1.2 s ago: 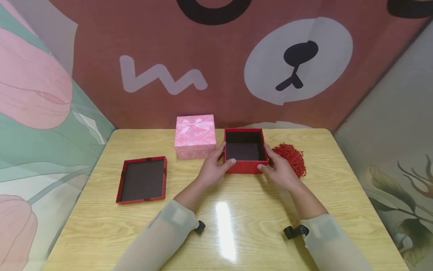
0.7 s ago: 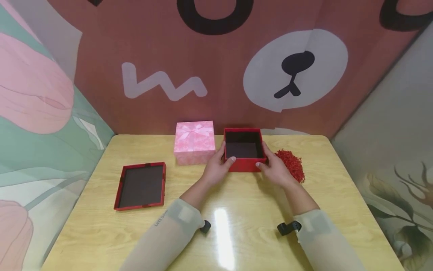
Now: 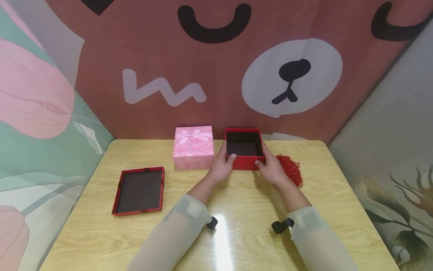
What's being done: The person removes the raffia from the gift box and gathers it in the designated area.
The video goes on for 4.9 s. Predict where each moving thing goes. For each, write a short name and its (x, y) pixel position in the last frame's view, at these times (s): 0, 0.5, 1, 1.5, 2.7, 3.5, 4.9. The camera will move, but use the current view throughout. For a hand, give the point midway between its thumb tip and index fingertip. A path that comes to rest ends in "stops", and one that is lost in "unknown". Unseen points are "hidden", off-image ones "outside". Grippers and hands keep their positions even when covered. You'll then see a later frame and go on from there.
left hand: (232, 147) (233, 144) (233, 144) (231, 149) (213, 153) (184, 155) (180, 152)
right hand: (261, 149) (262, 147) (263, 149) (263, 151) (235, 156) (218, 160) (211, 151)

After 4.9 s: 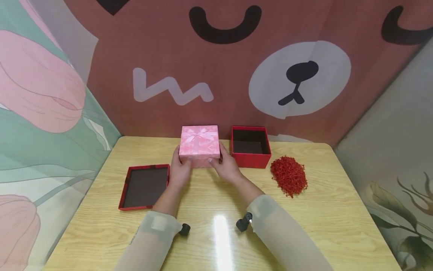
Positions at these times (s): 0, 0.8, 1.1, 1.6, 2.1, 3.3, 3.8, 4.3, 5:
pink gift box base: (200, 160) (202, 167) (203, 171) (204, 178) (204, 184) (210, 204) (216, 209) (222, 212) (223, 210)
pink box lid with bow: (200, 141) (201, 146) (202, 149) (203, 156) (203, 161) (210, 177) (217, 182) (223, 186) (224, 186)
left hand: (186, 151) (187, 156) (188, 159) (188, 165) (189, 172) (195, 192) (202, 198) (208, 202) (210, 202)
right hand: (216, 150) (218, 154) (219, 157) (220, 164) (221, 170) (230, 189) (237, 196) (244, 201) (244, 199)

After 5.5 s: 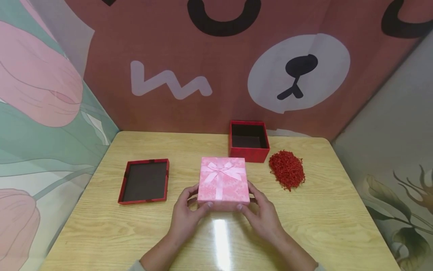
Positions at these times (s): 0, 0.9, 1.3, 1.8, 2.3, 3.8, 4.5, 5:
pink box lid with bow: (223, 180) (221, 173) (216, 169) (206, 163) (197, 159) (181, 141) (183, 138) (188, 139)
left hand: (209, 194) (204, 189) (199, 185) (188, 178) (180, 175) (163, 143) (167, 137) (172, 137)
right hand: (244, 193) (243, 187) (238, 182) (228, 174) (222, 168) (200, 145) (198, 142) (204, 140)

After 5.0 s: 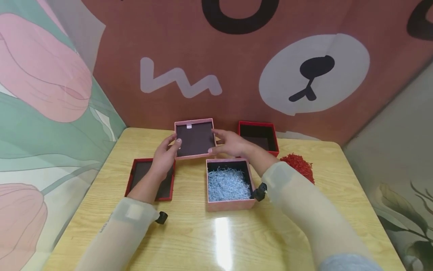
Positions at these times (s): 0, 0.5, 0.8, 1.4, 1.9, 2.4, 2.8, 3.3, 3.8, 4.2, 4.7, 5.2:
left hand: (180, 137) (178, 135) (178, 136) (183, 139) (186, 144) (184, 144) (184, 142) (197, 151) (209, 167) (214, 172) (215, 183) (217, 186)
right hand: (212, 141) (208, 137) (207, 141) (207, 149) (209, 148) (208, 147) (209, 144) (213, 143) (222, 150) (229, 160) (233, 173) (234, 183)

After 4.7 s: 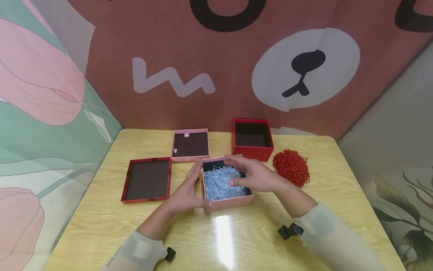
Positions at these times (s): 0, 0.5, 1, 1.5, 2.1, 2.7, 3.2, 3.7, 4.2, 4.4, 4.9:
light blue raffia bunch: (223, 184) (223, 184) (223, 184) (217, 188) (216, 188) (217, 192) (220, 194) (224, 194) (230, 189) (233, 186) (244, 184)
left hand: (210, 181) (212, 184) (214, 187) stops
right hand: (227, 171) (228, 180) (227, 182) (219, 188) (215, 191) (215, 196) (214, 197) (215, 195) (220, 185) (223, 182) (233, 178)

